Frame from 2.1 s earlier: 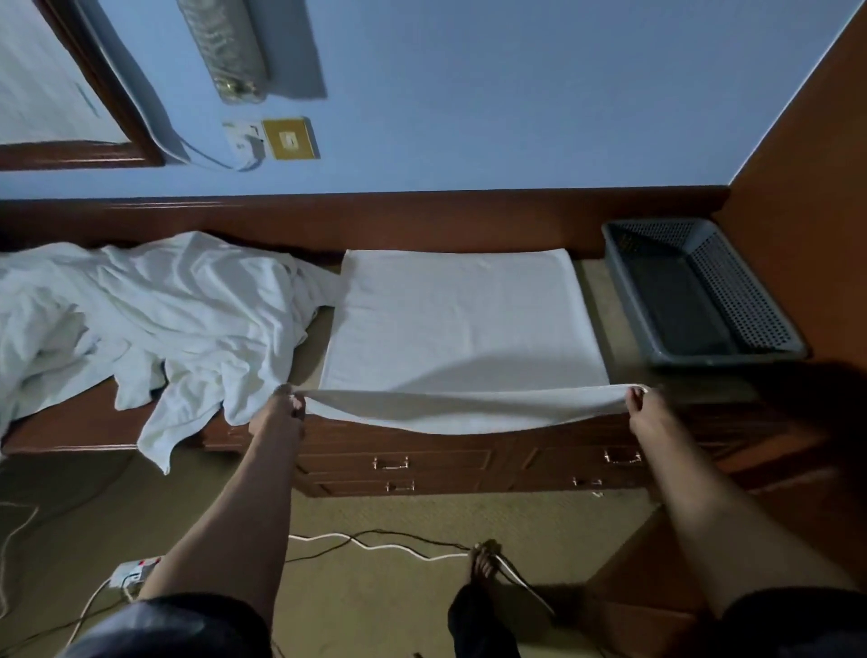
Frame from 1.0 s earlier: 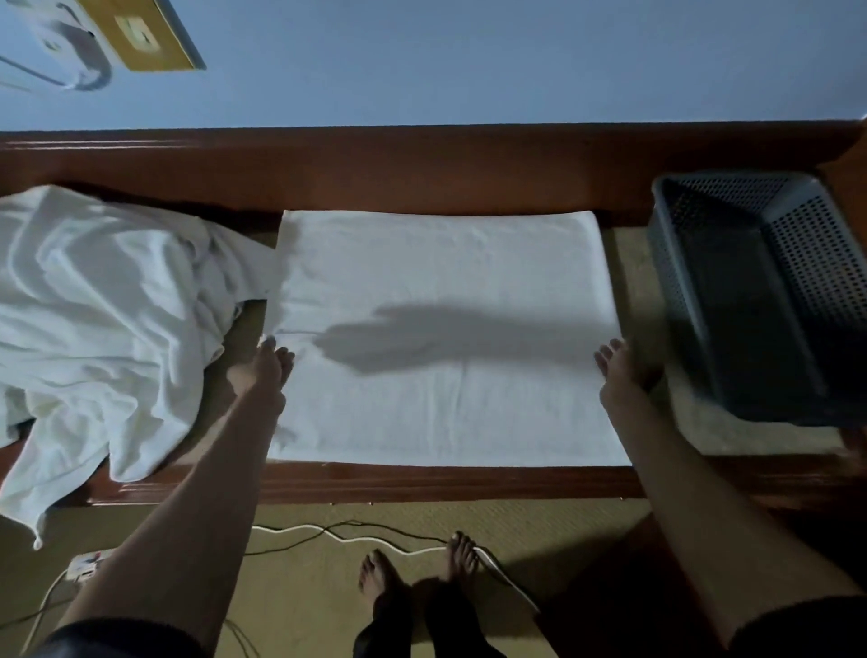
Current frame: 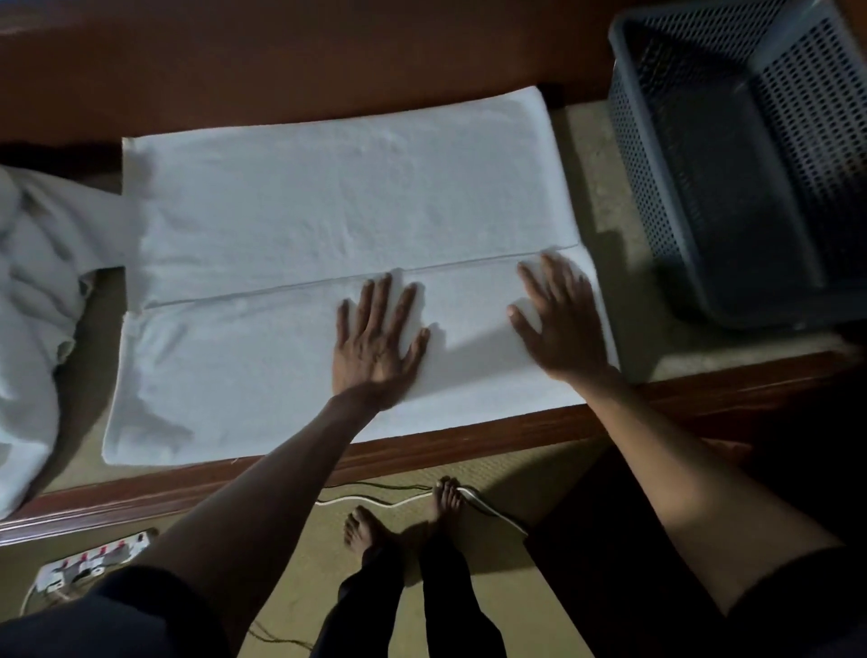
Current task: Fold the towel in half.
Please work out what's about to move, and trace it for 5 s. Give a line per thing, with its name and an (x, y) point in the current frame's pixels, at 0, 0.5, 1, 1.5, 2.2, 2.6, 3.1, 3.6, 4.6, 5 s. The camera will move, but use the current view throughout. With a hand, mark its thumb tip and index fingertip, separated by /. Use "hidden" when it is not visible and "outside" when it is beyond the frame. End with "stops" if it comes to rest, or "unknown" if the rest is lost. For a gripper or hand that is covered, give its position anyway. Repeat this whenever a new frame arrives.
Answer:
white towel with gold hotel lettering: (355, 282) (349, 281) (347, 280) (358, 275) (354, 270) (354, 270) (372, 272) (363, 271) (340, 368) (365, 347)
left hand: (422, 332)/(408, 284) (420, 330)/(406, 282) (414, 331)/(399, 284) (264, 350)/(251, 305) (129, 299)/(126, 280) (248, 165)/(231, 138) (275, 166)/(270, 123) (214, 138)/(189, 138) (152, 360)/(126, 374) (175, 438)/(156, 424)
right hand: (514, 309)/(524, 268) (473, 341)/(481, 300) (471, 290)/(490, 253) (419, 310)/(438, 275) (417, 271)/(437, 262) (378, 151)/(387, 118) (390, 153)/(395, 103) (433, 115)/(479, 114) (502, 291)/(536, 315) (546, 350)/(557, 366)

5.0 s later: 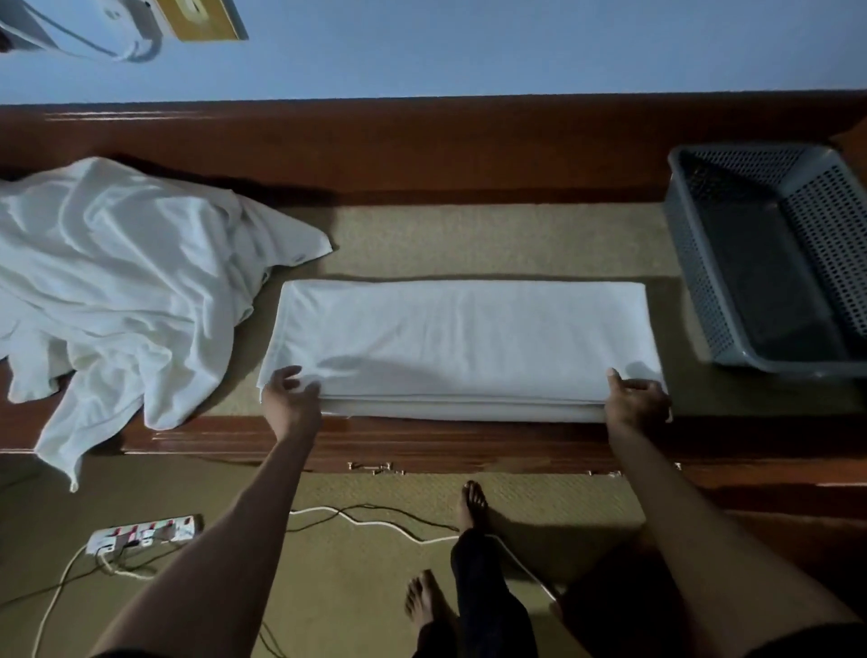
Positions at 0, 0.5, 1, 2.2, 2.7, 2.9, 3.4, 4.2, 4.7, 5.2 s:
left hand: (318, 386)/(304, 374) (303, 388)/(251, 382) (303, 398)/(251, 368) (537, 313)/(535, 285) (537, 313)/(534, 286) (538, 312)/(534, 285) (536, 311)/(533, 283) (402, 313)/(387, 284) (335, 314)/(310, 286) (296, 357)/(266, 326)
right hand: (609, 372)/(617, 388) (620, 403)/(648, 399) (626, 403)/(648, 404) (637, 301)/(652, 296) (604, 314)/(615, 291) (609, 309)/(631, 287) (604, 333)/(623, 308) (467, 314)/(484, 294) (427, 327)/(441, 302) (428, 327)/(443, 300)

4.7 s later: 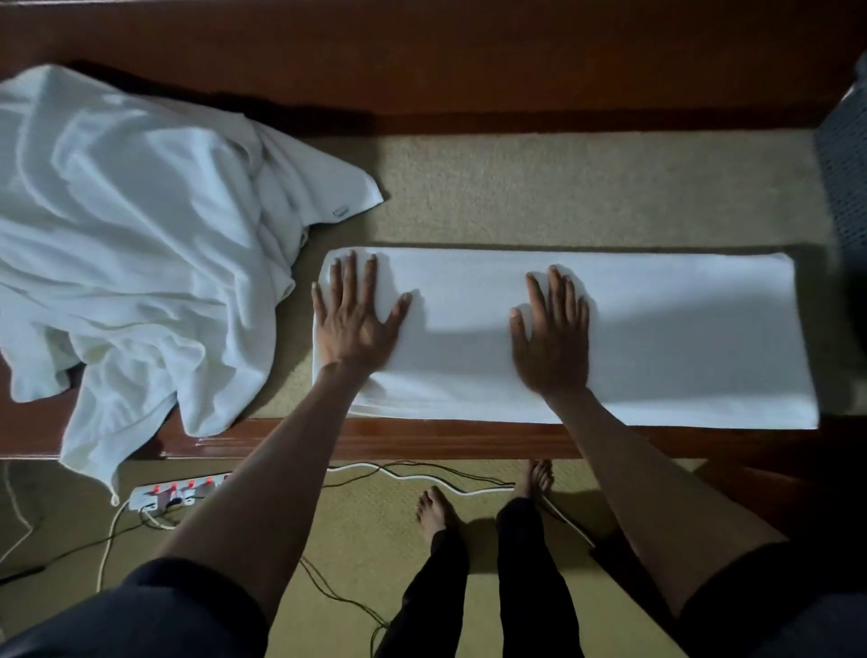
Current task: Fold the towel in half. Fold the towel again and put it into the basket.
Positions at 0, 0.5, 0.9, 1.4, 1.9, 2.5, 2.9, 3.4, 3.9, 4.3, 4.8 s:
white towel with gold hotel lettering: (562, 339) (581, 341) (584, 338) (597, 338) (717, 346) (708, 342) (706, 344) (711, 345) (639, 326) (576, 257) (566, 259)
left hand: (404, 295)/(367, 256) (361, 352)/(319, 312) (366, 302)/(314, 303) (402, 305)/(392, 292) (758, 268)/(681, 233) (807, 321)/(784, 311) (618, 335)/(580, 306) (676, 393)/(623, 386) (574, 308)/(535, 301) (525, 159)/(518, 130) (557, 185)/(552, 149)
right hand: (521, 311)/(536, 277) (523, 311)/(540, 276) (522, 309)/(537, 276) (510, 319)/(536, 277) (789, 294)/(737, 316) (833, 316)/(785, 338) (777, 366)/(791, 348) (798, 339)/(834, 309) (714, 285)/(706, 271) (651, 191)/(649, 168) (581, 182)/(589, 149)

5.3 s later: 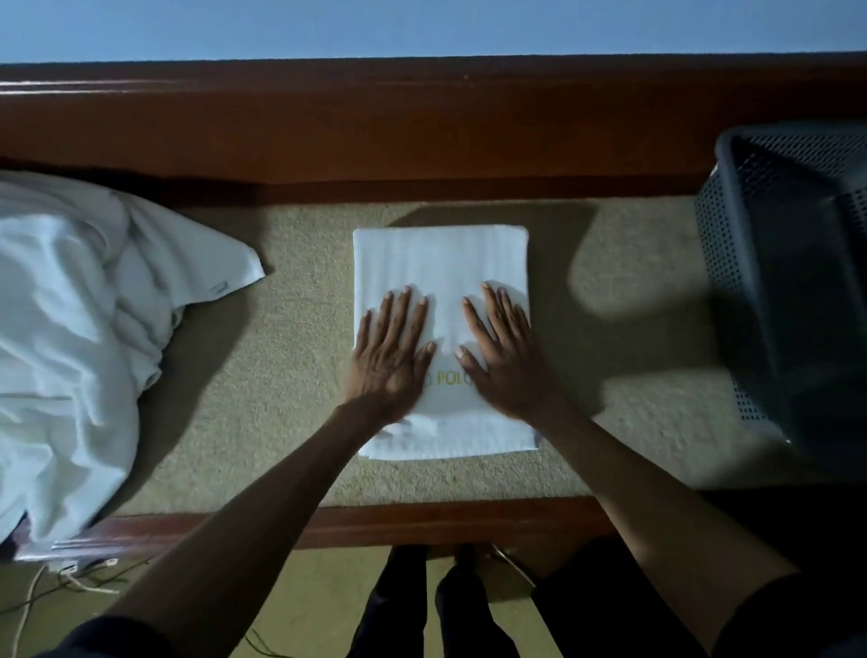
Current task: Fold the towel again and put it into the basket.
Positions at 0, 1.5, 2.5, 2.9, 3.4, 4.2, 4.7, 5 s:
white towel with gold hotel lettering: (443, 342) (444, 340) (488, 280) (817, 178) outside (803, 303) (816, 295) (830, 292)
left hand: (428, 344)/(419, 298) (372, 328)/(339, 322) (428, 207)/(445, 236) (796, 76)/(796, 109) outside (788, 248)/(773, 196) (813, 301)/(800, 255) outside/(831, 227)
right hand: (464, 346)/(473, 301) (510, 318)/(521, 326) (580, 210)/(585, 220) outside outside (827, 353)/(862, 313) (850, 335)/(866, 306) (849, 276)/(852, 291)

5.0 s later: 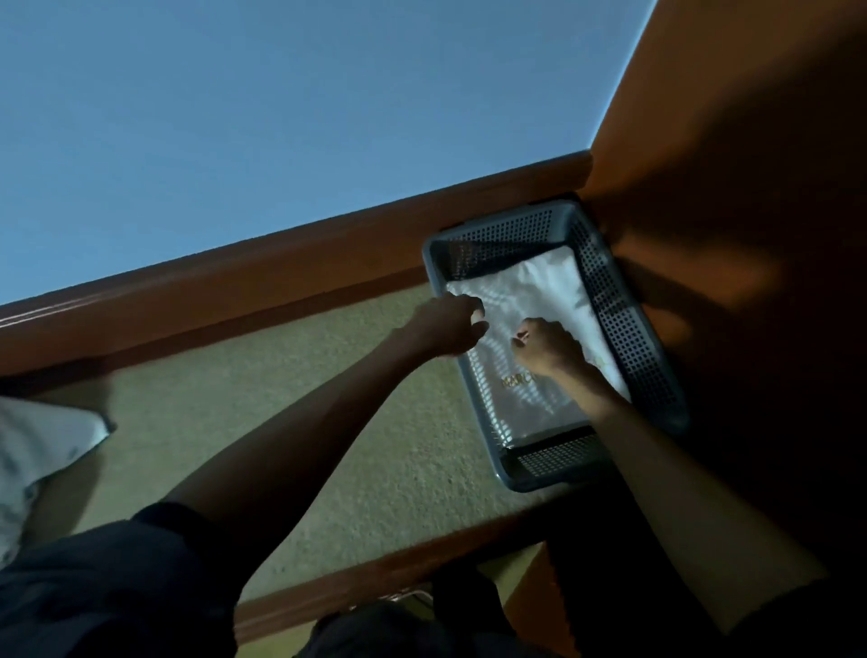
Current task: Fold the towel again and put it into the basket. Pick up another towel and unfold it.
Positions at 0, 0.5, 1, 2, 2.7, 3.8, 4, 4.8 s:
left hand: (486, 321)/(479, 312) (19, 473)/(45, 463) outside outside outside unknown
right hand: (513, 339)/(519, 349) (78, 408)/(101, 405) outside outside outside unknown

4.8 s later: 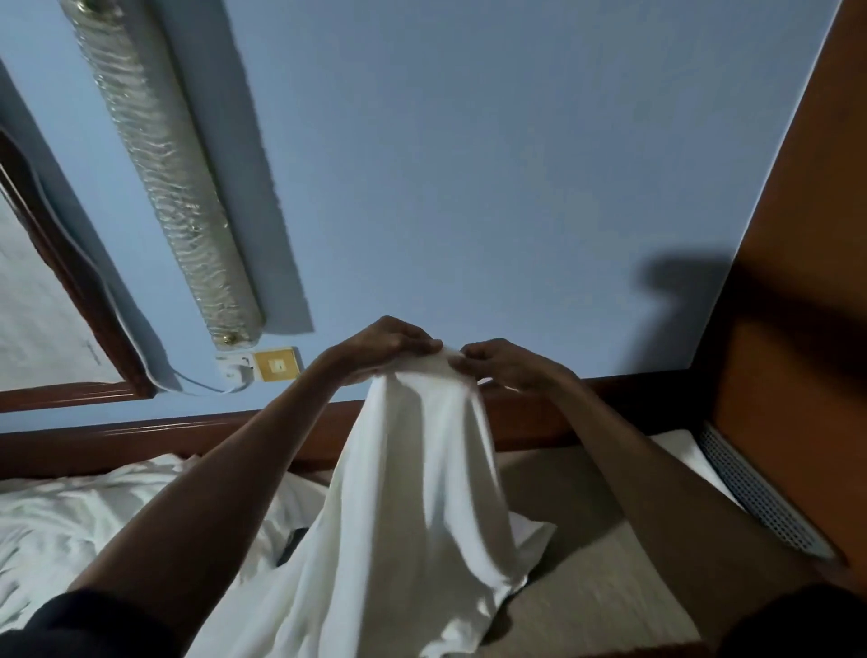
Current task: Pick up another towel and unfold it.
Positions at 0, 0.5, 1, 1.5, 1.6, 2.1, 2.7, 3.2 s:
white towel with gold hotel lettering: (413, 516) (429, 502) (421, 501) (420, 497) (420, 495) (443, 479) (443, 477) (431, 464)
left hand: (441, 345)/(435, 362) (408, 349)/(384, 375) (423, 348)/(420, 362) (418, 335)/(414, 350) (417, 335)/(416, 346) (402, 317)/(393, 338) (395, 334)/(363, 353) (323, 311)/(308, 304)
right hand: (448, 363)/(463, 380) (508, 308)/(514, 320) (436, 321)/(439, 340) (425, 367)/(420, 359) (427, 356)/(432, 366) (437, 325)/(443, 324) (474, 284)/(488, 304) (474, 268)/(488, 283)

